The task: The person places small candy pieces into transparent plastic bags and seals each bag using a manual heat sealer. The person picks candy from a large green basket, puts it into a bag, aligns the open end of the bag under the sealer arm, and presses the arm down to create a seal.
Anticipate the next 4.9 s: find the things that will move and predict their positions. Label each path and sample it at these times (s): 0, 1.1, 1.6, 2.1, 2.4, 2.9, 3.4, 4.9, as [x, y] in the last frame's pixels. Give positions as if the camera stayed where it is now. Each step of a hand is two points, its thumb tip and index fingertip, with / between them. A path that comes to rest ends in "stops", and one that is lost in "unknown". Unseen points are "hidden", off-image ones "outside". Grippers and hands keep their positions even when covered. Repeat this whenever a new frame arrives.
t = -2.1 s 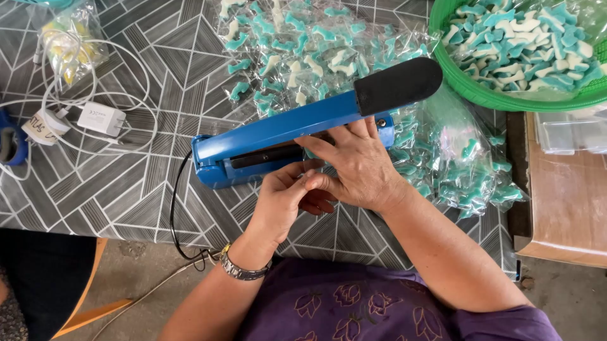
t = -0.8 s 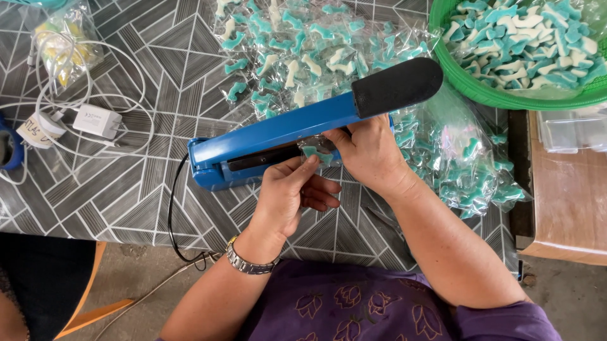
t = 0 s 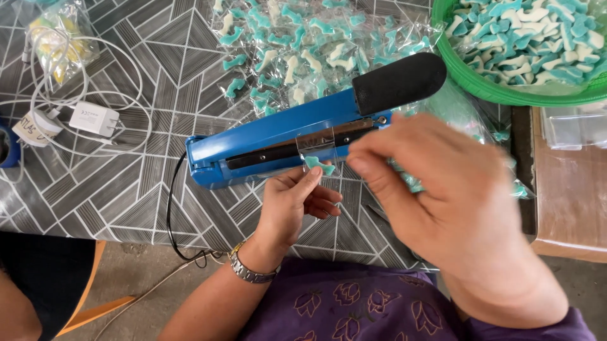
blue heat sealer with black handle: [303, 127] [300, 138] [299, 140] [299, 140] [299, 139] [304, 137] [304, 128] [304, 128]
left hand: [318, 167]/[333, 167] [319, 168]/[328, 179] [323, 171]/[327, 179] [324, 170]/[328, 179] [324, 172]/[326, 180] [323, 170]/[329, 178] [322, 168]/[330, 175] [320, 168]/[328, 183]
right hand: [354, 156]/[356, 159] [330, 81]/[340, 51] [331, 85]/[339, 57] [332, 85]/[337, 63] [331, 84]/[334, 66] [334, 70]/[349, 65] [388, 130]/[413, 81] [304, 195]/[297, 140]

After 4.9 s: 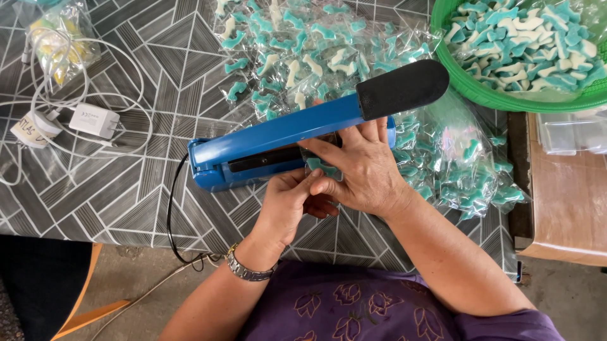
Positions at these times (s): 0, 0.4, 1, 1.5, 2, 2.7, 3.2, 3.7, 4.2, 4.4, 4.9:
small clear plastic bag with candy: [322, 159] [320, 156] [320, 156] [321, 157] [339, 168] [329, 180] [344, 171] [340, 182] [342, 175] [350, 182] [363, 189]
teal and white gummy candy: hidden hidden hidden hidden hidden hidden hidden hidden hidden [483, 91] [384, 168]
left hand: [321, 169]/[329, 184] [322, 169]/[332, 180] [321, 171]/[329, 178] [320, 171]/[330, 179] [345, 201]/[347, 216] [337, 169]/[341, 158] [346, 169]/[351, 165] [342, 164]/[345, 160] [342, 171]/[348, 179] [353, 177]/[355, 149] [364, 187]/[366, 160]
right hand: [305, 196]/[299, 141] [323, 178]/[322, 122] [333, 133]/[332, 129] [336, 138]/[346, 131] [360, 175]/[379, 145] [351, 205]/[354, 184] [462, 91]/[463, 96] [518, 59]/[518, 55] [531, 37]/[535, 31] [489, 101]/[493, 83] [403, 167]/[404, 167]

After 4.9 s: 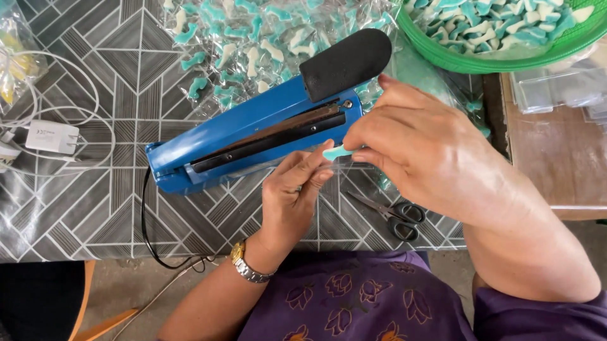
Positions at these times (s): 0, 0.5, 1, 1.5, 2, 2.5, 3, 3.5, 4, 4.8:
small clear plastic bag with candy: [328, 175] [327, 175] [325, 175] [335, 162] [329, 163] [321, 160] [303, 156] [300, 157] [293, 161] [279, 188]
teal and white gummy candy: [337, 152] [336, 158] [327, 177] [331, 180] [330, 184] [320, 179] [319, 180] [319, 190] [316, 183] [312, 192]
left hand: [330, 173]/[328, 144] [329, 177]/[326, 147] [345, 194]/[317, 135] [329, 201]/[329, 177] [330, 192]/[321, 176] [321, 177]/[318, 172] [304, 178]/[306, 179] [308, 188]/[297, 173] [304, 186]/[287, 163] [307, 197]/[291, 184]
right hand: [356, 148]/[355, 149] [342, 146]/[345, 145] [346, 164]/[335, 158] [336, 173]/[341, 127] [322, 170]/[321, 165] [323, 174]/[325, 154] [327, 171]/[324, 171] [326, 181]/[324, 181] [315, 200]/[321, 174] [320, 204]/[323, 171]

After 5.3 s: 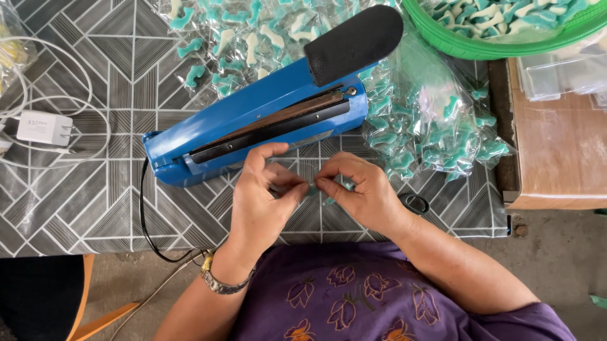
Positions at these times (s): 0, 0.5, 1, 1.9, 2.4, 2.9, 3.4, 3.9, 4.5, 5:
blue heat sealer with black handle: [264, 104] [264, 104] [264, 104] [264, 104] [261, 120] [263, 124] stops
small clear plastic bag with candy: [305, 187] [311, 162] [298, 150] stops
teal and white gummy candy: [313, 189] [322, 194] [295, 141] [294, 133] stops
left hand: [305, 188]/[288, 148] [314, 181]/[291, 147] [309, 161]/[310, 166] [284, 144]/[304, 148] [283, 142]/[303, 144] [285, 140]/[304, 144] [307, 158]/[312, 149] [310, 160]/[319, 158] [306, 152]/[316, 145] [302, 151]/[312, 143]
right hand: [317, 181]/[315, 178] [329, 174]/[340, 163] [301, 128]/[303, 121] [303, 188]/[304, 146] [283, 38]/[312, 27] [294, 45]/[303, 25] [296, 51]/[301, 39] [297, 54]/[302, 44] stops

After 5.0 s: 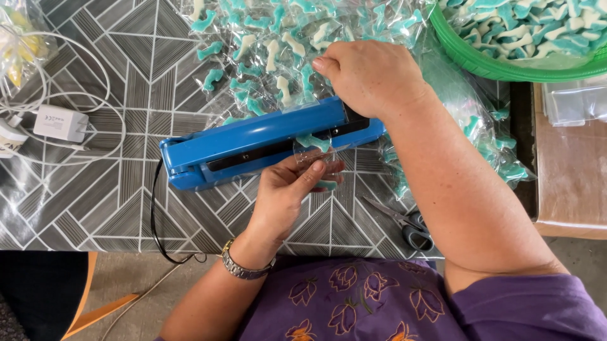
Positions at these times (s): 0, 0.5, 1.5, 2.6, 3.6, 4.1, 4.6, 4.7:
blue heat sealer with black handle: [283, 134] [282, 134] [287, 120] [287, 120] [287, 120] [284, 126] stops
teal and white gummy candy: [313, 142] [312, 143] [313, 139] [312, 143] [311, 148] [313, 154] stops
left hand: [321, 164]/[330, 156] [323, 163]/[327, 154] [322, 160]/[326, 148] [320, 161]/[324, 148] [318, 171]/[323, 157] [320, 175]/[326, 166] stops
right hand: [320, 65]/[323, 55] [320, 65]/[325, 51] [364, 177]/[345, 99] [318, 181]/[304, 127] [482, 150]/[429, 114] unknown

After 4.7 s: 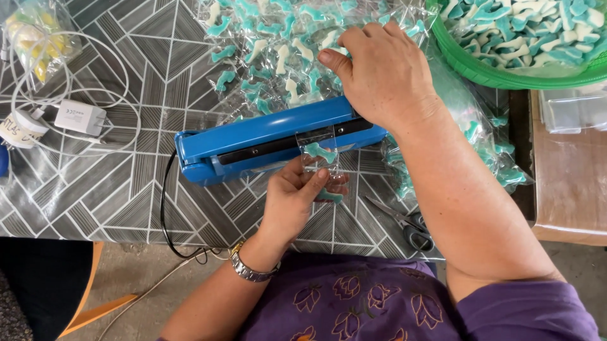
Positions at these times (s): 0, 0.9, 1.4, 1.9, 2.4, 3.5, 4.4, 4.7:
blue heat sealer with black handle: [288, 131] [288, 133] [287, 135] [287, 135] [289, 134] [296, 117] stops
left hand: [327, 172]/[329, 164] [333, 166]/[335, 140] [332, 160]/[337, 148] [333, 159]/[341, 157] [318, 146]/[335, 148] [323, 151]/[332, 147] [325, 149]/[330, 155] [324, 149]/[330, 152]
right hand: [331, 60]/[340, 39] [331, 70]/[334, 54] [330, 71]/[335, 52] [330, 72]/[333, 57] [331, 70]/[334, 54] [336, 181]/[323, 119] [310, 180]/[302, 128] [325, 180]/[312, 119]

